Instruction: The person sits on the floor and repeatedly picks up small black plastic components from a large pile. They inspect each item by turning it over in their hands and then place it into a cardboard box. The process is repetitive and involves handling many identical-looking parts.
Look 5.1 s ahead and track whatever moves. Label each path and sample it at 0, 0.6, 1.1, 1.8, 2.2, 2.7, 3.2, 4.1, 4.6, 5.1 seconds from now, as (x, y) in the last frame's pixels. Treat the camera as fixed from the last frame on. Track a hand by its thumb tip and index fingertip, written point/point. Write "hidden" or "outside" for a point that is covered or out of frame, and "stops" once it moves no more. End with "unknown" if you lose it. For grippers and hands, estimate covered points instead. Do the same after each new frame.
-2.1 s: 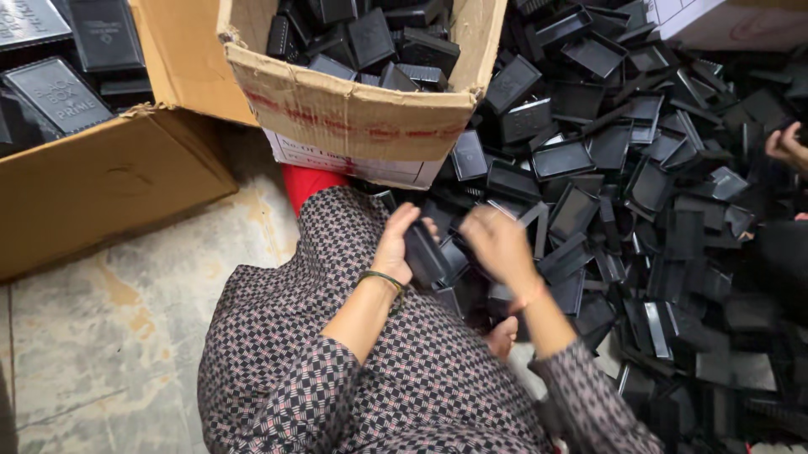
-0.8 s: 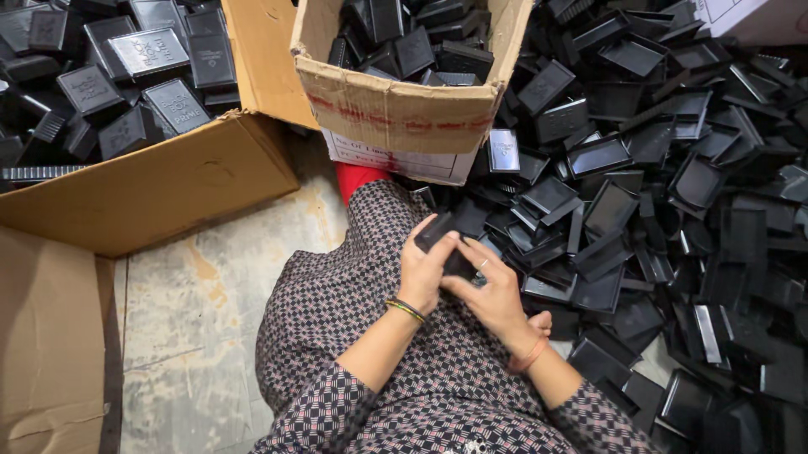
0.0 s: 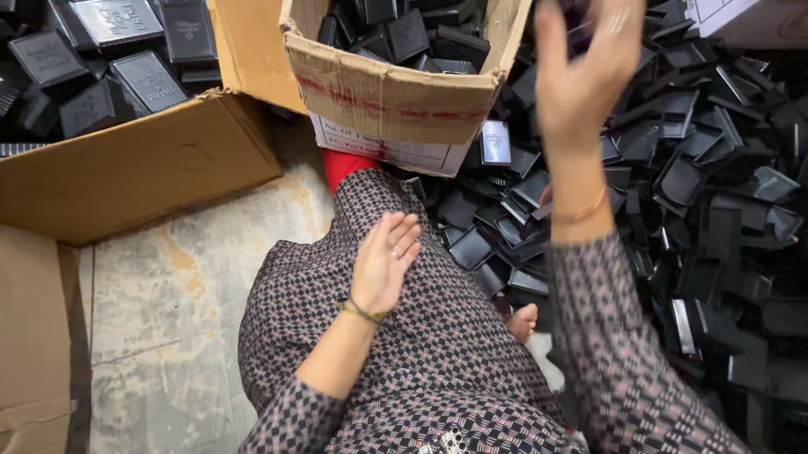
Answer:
black plastic case half: hidden (448, 207) (411, 269) (454, 239) (440, 245) (439, 232) (428, 280) (376, 274) (407, 269) (397, 269)
ribbed black plastic case half: hidden hidden hidden hidden hidden hidden hidden (507, 173) (412, 243) (403, 263)
left hand: (382, 216)/(401, 214) (402, 223)/(424, 237) (403, 228)/(412, 221) (445, 193)/(454, 204) (432, 203)/(435, 209) (428, 192)/(435, 199) (413, 223)/(430, 236) (335, 222)/(382, 225) (375, 208)/(416, 212) (354, 216)/(395, 222)
right hand: (536, 58)/(550, 64) (449, 226)/(456, 225) (477, 154)/(500, 112) (510, 136)/(529, 101) (495, 104)/(509, 91) (500, 203)/(503, 168) (480, 197)/(495, 179) (505, 200)/(513, 166) (422, 274)/(424, 242) (407, 308)/(405, 253)

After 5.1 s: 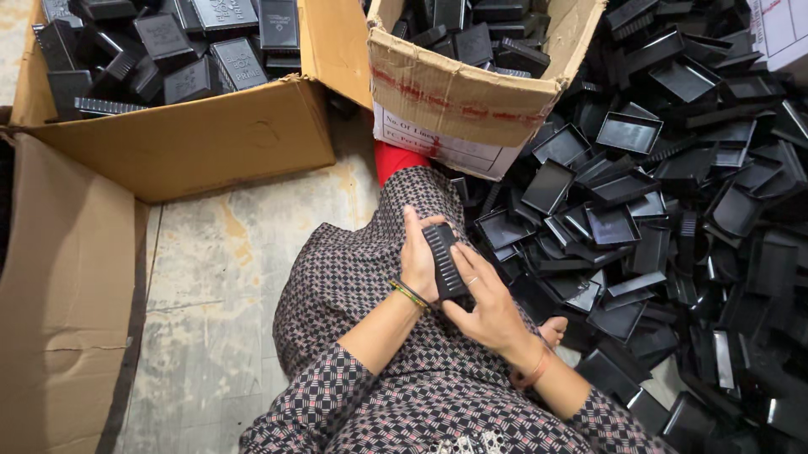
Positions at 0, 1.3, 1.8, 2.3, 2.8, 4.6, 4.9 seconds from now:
black plastic case half: (441, 265) (418, 242) hidden hidden hidden hidden hidden
ribbed black plastic case half: (447, 260) (420, 233) hidden hidden hidden hidden hidden
black plastic case half: hidden hidden hidden (464, 253) (436, 274) hidden hidden
black plastic case half: hidden hidden hidden (518, 293) (521, 199) hidden hidden
left hand: (405, 210)/(442, 221) (368, 207)/(394, 212) (358, 228)/(382, 235) (476, 227)/(454, 192) (433, 223)/(448, 234) (413, 217)/(430, 213) (415, 222)/(426, 220)
right hand: (447, 302)/(453, 248) (437, 257)/(447, 229) (510, 229)/(503, 225) (491, 241)/(487, 236) (532, 222)/(533, 212) unknown

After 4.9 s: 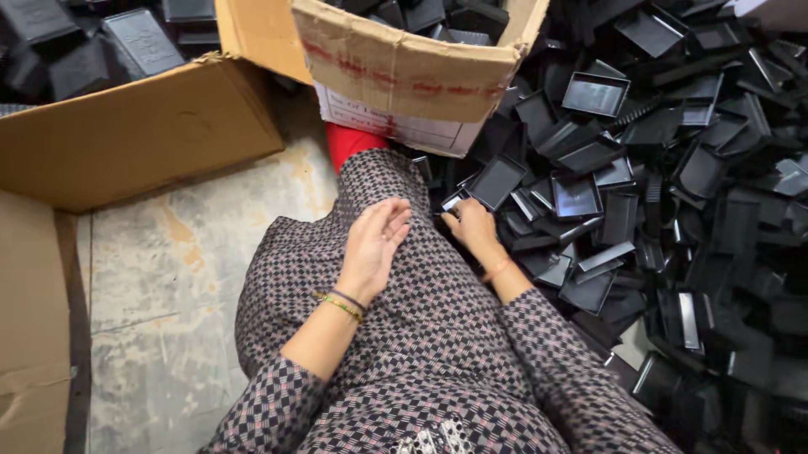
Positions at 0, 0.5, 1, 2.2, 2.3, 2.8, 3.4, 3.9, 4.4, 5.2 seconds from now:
black plastic case half: (457, 206) (408, 242) (441, 279) (404, 248) (413, 248) (403, 242) hidden hidden hidden hidden
black plastic case half: (496, 183) (498, 181) (468, 229) (428, 243) (426, 242) (406, 236) hidden hidden hidden hidden
black plastic case half: hidden hidden hidden hidden hidden hidden hidden (426, 238) (400, 260) (413, 248)
ribbed black plastic case half: hidden hidden hidden hidden hidden hidden hidden hidden (476, 197) (423, 242)
left hand: (382, 208)/(393, 204) (390, 201)/(401, 189) (426, 214)/(453, 232) (357, 203)/(409, 189) (364, 204)/(415, 189) (403, 219)/(399, 182) (368, 220)/(376, 210) (436, 224)/(408, 198) (410, 218)/(408, 214) (369, 183)/(411, 182)
right hand: (440, 209)/(451, 205) (483, 209)/(484, 201) (503, 234)/(502, 221) (424, 270)/(439, 229) (420, 269)/(435, 229) (430, 252)/(426, 226) (517, 83)/(531, 77) (459, 244)/(459, 239) (488, 203)/(483, 200) (421, 279)/(430, 235)

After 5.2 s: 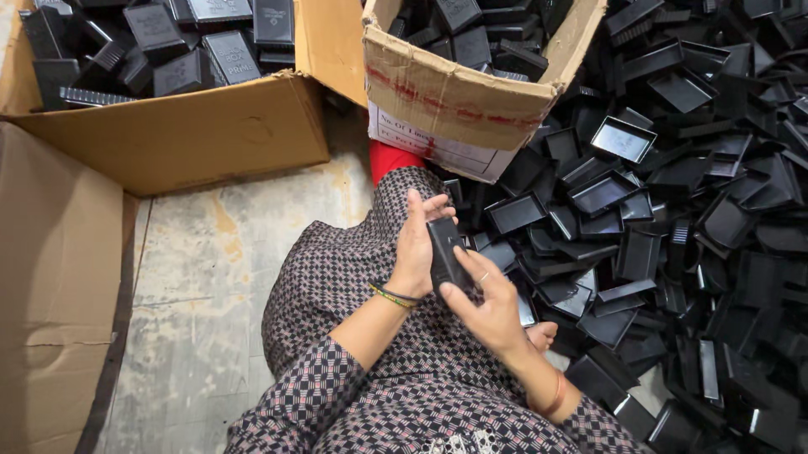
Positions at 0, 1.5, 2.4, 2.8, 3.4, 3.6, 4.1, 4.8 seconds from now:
black plastic case half: hidden (452, 236) (445, 295) (431, 256) (432, 247) (434, 241) (420, 245) hidden
black plastic case half: hidden hidden (472, 231) (445, 250) (435, 242) (437, 235) (420, 254) hidden
left hand: (407, 197)/(444, 201) (477, 243)/(445, 202) (468, 238)/(471, 244) (389, 198)/(432, 199) (440, 230)/(435, 195) (437, 218)/(429, 187) (408, 210)/(403, 223) (454, 181)/(472, 199)
right hand: (445, 291)/(458, 250) (477, 249)/(475, 242) (481, 266)/(505, 220) (445, 283)/(458, 251) (457, 263)/(448, 248) (460, 255)/(457, 231) (420, 286)/(422, 256) (517, 161)/(523, 169)

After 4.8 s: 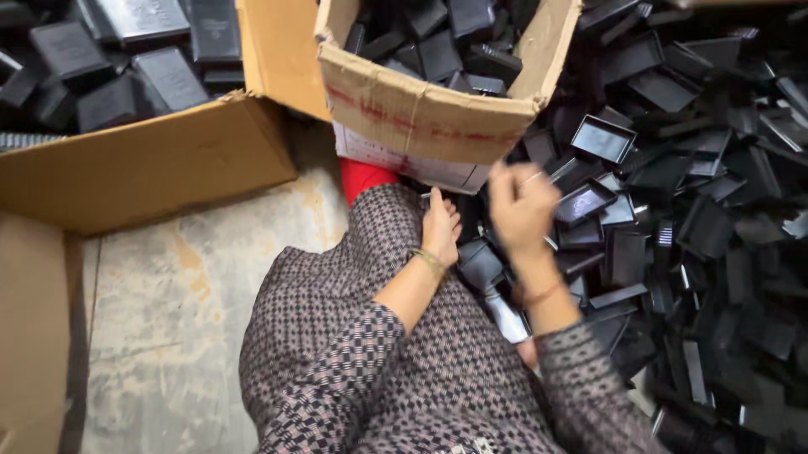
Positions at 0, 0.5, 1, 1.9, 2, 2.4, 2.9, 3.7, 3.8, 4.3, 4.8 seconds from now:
black plastic case half: hidden (461, 241) (474, 260) (454, 235) (461, 242) (454, 230) (542, 153) hidden hidden hidden hidden
black plastic case half: hidden hidden (559, 208) (476, 233) (470, 236) (458, 227) (545, 149) hidden hidden hidden hidden
ribbed black plastic case half: hidden hidden hidden hidden hidden hidden hidden (478, 240) (461, 233) (469, 260) (465, 254)
black plastic case half: hidden hidden hidden hidden hidden hidden hidden hidden (489, 233) (522, 220) (483, 233)
left hand: (433, 188)/(452, 204) (473, 216)/(442, 217) (483, 216)/(489, 220) (421, 192)/(458, 193) (427, 191)/(464, 194) (461, 202)/(461, 192) (418, 189)/(453, 186) (483, 213)/(473, 211) (463, 198)/(460, 195) (478, 210)/(485, 229) (475, 208)/(478, 219)
right hand: (499, 173)/(506, 180) (463, 249)/(462, 246) (568, 221)/(568, 218) (471, 245)/(482, 216) (466, 246)/(475, 218) (464, 243)/(473, 217) (551, 194)/(584, 181) (503, 246)/(507, 241) (495, 237)/(502, 232) (554, 229)/(561, 222) (480, 259)/(498, 221)

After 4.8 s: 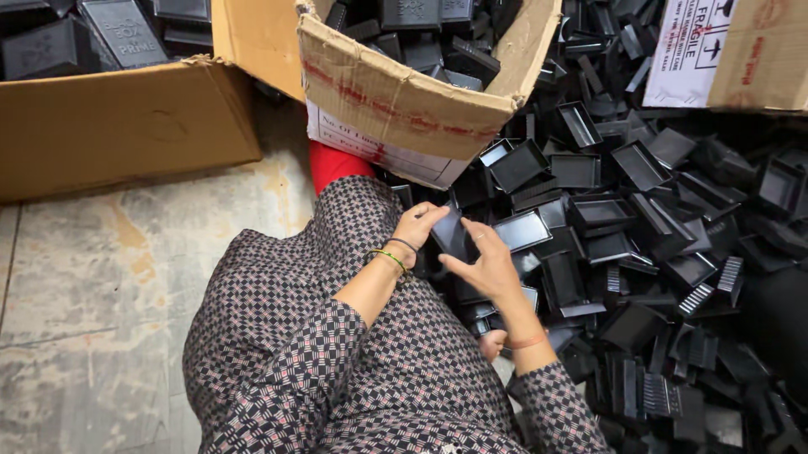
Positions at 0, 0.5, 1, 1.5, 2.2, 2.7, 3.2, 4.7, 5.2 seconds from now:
ribbed black plastic case half: (432, 250) (428, 235) (429, 230) (679, 76) hidden hidden hidden hidden hidden
black plastic case half: (451, 230) (435, 232) (432, 227) (682, 74) hidden hidden hidden hidden hidden
black plastic case half: hidden hidden hidden hidden (436, 204) (429, 248) (419, 236) (712, 82) hidden
black plastic case half: hidden hidden hidden (447, 231) (450, 237) (471, 234) (437, 230) (714, 80) hidden
left hand: (445, 205)/(446, 216) (406, 184)/(440, 197) (434, 206)/(436, 194) (392, 181)/(421, 187) (451, 205)/(427, 186) (436, 198)/(438, 212) (395, 181)/(430, 195) (392, 179)/(416, 186) (431, 197)/(429, 206)
right hand: (447, 255)/(467, 219) (431, 244)/(445, 222) (447, 242)/(447, 228) (624, 128)/(674, 124) (448, 240)/(447, 234) (483, 237)/(484, 220) (441, 237)/(451, 219) (632, 111)/(678, 102) (450, 239)/(449, 227)

